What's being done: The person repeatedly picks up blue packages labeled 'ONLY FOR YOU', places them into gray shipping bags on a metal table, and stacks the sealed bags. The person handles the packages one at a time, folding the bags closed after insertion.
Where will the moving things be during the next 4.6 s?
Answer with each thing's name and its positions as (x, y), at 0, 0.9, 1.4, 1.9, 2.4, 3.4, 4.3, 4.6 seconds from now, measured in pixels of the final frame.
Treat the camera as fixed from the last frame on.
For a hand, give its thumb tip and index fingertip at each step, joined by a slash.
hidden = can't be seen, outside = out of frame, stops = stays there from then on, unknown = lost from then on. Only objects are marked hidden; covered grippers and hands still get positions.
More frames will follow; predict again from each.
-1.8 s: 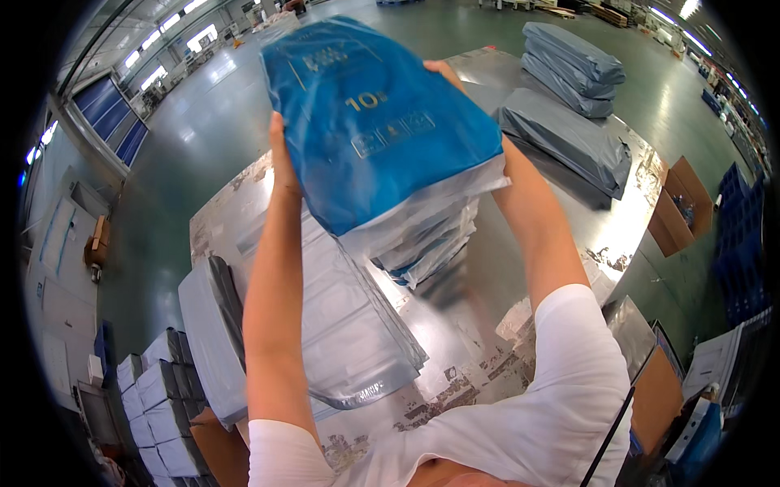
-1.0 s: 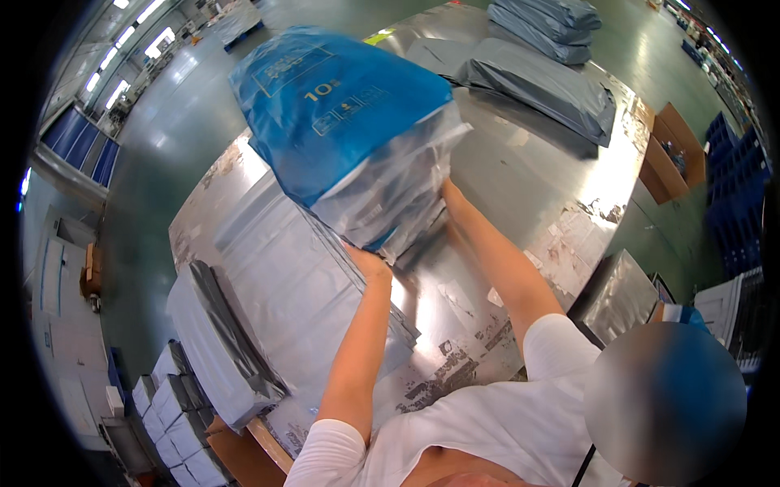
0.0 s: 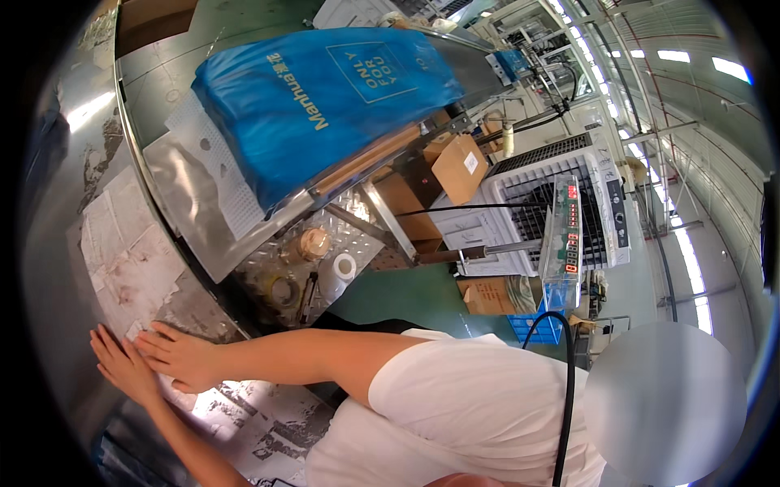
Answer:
blue ONLY FOR YOU package: (319, 107) (319, 107) (319, 107) (319, 107) (318, 91) (86, 399) (156, 387) (157, 389)

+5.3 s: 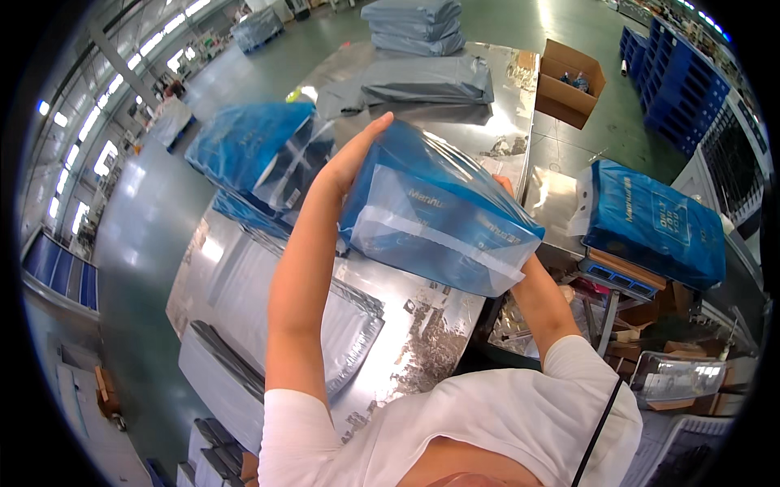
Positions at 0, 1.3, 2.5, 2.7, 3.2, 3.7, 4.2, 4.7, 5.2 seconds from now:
blue ONLY FOR YOU package: (439, 207) (244, 133) stops
blue ONLY FOR YOU package: (652, 225) (652, 225) (620, 193) (584, 186) (402, 164) (403, 179) (425, 236) (432, 263) (434, 272)
left hand: (385, 116)/(393, 130) (232, 221)/(239, 211) (532, 222)/(531, 221) (457, 186)/(455, 186) (358, 210)/(372, 206) (369, 242)/(379, 238) (408, 335)/(406, 327) (422, 320)/(425, 321) (421, 314)/(424, 314)
right hand: (487, 188)/(476, 180) (305, 149)/(297, 157) (504, 243)/(499, 229) (494, 239)/(488, 225) (487, 165)/(484, 157) (459, 200)/(449, 206) (495, 302)/(491, 302) (458, 310)/(457, 309) (456, 307)/(457, 307)

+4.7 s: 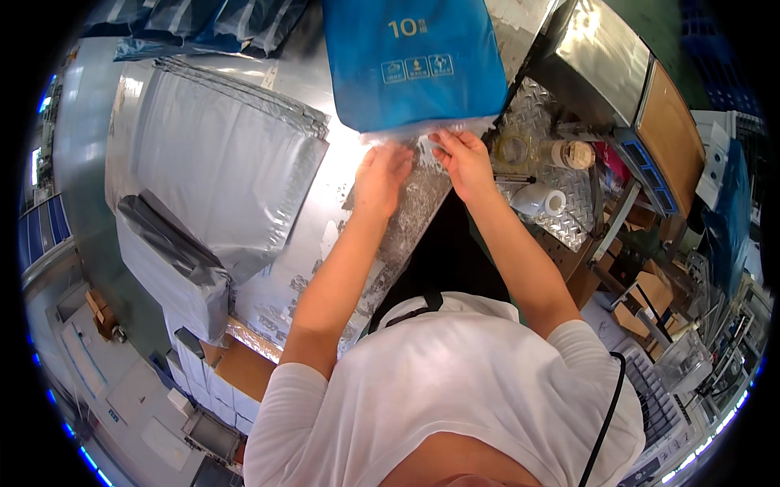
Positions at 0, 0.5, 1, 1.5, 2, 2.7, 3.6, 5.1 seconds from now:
blue ONLY FOR YOU package: (414, 55) (415, 70) (411, 54) (413, 0) hidden hidden hidden hidden
blue ONLY FOR YOU package: (731, 207) (731, 207) (731, 207) (731, 207) (731, 207) (731, 207) (731, 207) (701, 34)
left hand: (389, 143)/(393, 146) (386, 134)/(391, 134) (352, 148)/(358, 146) (340, 33)/(351, 23) unknown
right hand: (445, 135)/(443, 132) (443, 129)/(444, 131) (496, 127)/(492, 132) (499, 24)/(473, 18) unknown

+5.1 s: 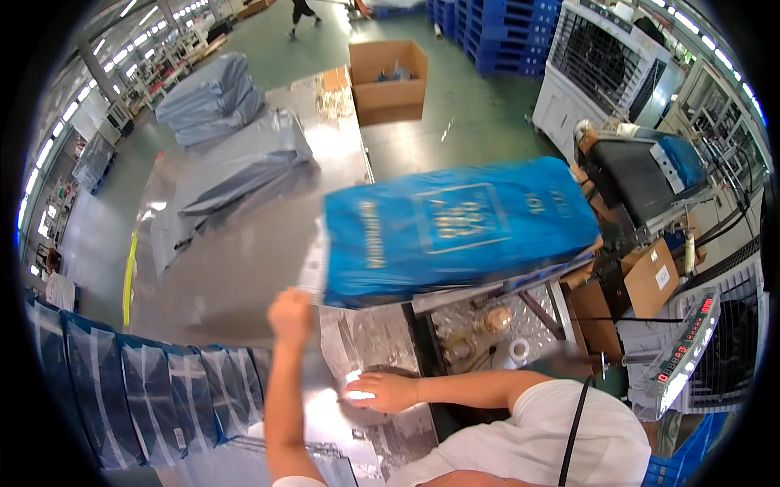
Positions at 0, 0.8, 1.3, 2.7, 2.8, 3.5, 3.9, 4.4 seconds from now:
blue ONLY FOR YOU package: (457, 231) (275, 324) (285, 329) (318, 392) (317, 389) (331, 365) (154, 276) hidden
left hand: (302, 300)/(301, 301) (288, 381)/(297, 360) (283, 387)/(298, 367) (262, 477)/(283, 439) (252, 482)/(274, 443) (365, 445)/(291, 412) unknown
right hand: (375, 408)/(354, 403) (346, 302)/(344, 306) (335, 295)/(329, 303) (385, 376)/(349, 354) (375, 374)/(341, 360) (419, 367)/(377, 377) (241, 317)/(159, 327) unknown

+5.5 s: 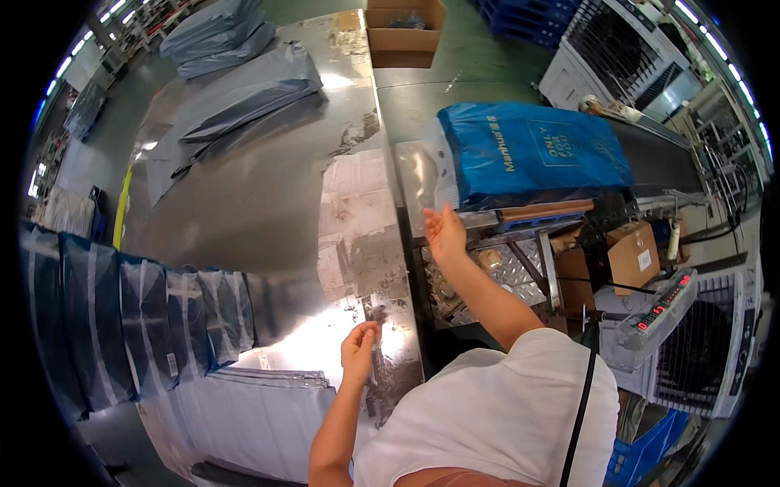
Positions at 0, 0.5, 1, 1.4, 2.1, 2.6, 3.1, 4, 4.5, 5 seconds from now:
blue ONLY FOR YOU package: (530, 152) (418, 171) (276, 231) (276, 241) (296, 294) (340, 287) (366, 317) (356, 444) (363, 445) (411, 449)
left hand: (370, 331)/(376, 325) (336, 372)/(342, 367) (291, 324)/(295, 315) (277, 314)/(287, 297) (294, 393)/(250, 348) (294, 344)/(300, 326) (370, 371)/(314, 353) (359, 485)/(347, 469) (369, 480)/(359, 464) (430, 482)/(415, 474)
right hand: (447, 206)/(442, 205) (278, 202)/(265, 205) (323, 164)/(326, 159) (337, 208)/(330, 219) (401, 263)/(373, 216) (377, 228)/(364, 226) (416, 277)/(394, 270) (341, 418)/(332, 400) (365, 420)/(350, 404) (416, 395)/(405, 392)

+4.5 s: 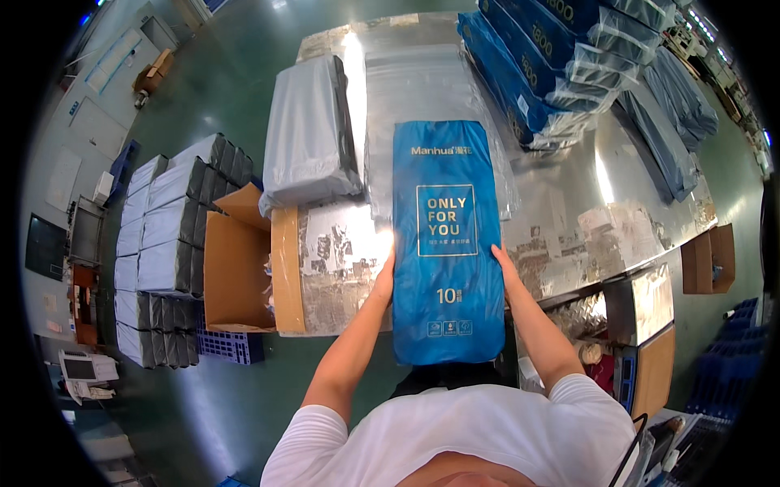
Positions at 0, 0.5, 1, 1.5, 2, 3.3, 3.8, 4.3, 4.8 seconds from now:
blue ONLY FOR YOU package: (447, 241) (445, 294) (446, 279) (446, 279) (446, 279) hidden hidden hidden hidden
gray plastic shipping bag: (427, 97) (427, 97) (418, 129) (425, 124) (432, 117) (425, 129) (430, 141) (425, 161) (430, 157)
left hand: (391, 245)/(402, 237) (388, 317)/(392, 300) (386, 209)/(388, 204) (386, 180)/(385, 178) (400, 208)/(402, 211) (415, 255)/(410, 253) (401, 273)/(394, 279) (399, 280)/(402, 285) (387, 285)/(393, 289)
right hand: (491, 244)/(490, 231) (513, 295)/(505, 286) (490, 184)/(491, 181) (495, 170)/(497, 166) (507, 204)/(503, 202) (501, 246)/(504, 243) (433, 227)/(438, 221) (457, 279)/(463, 277) (505, 301)/(504, 297)

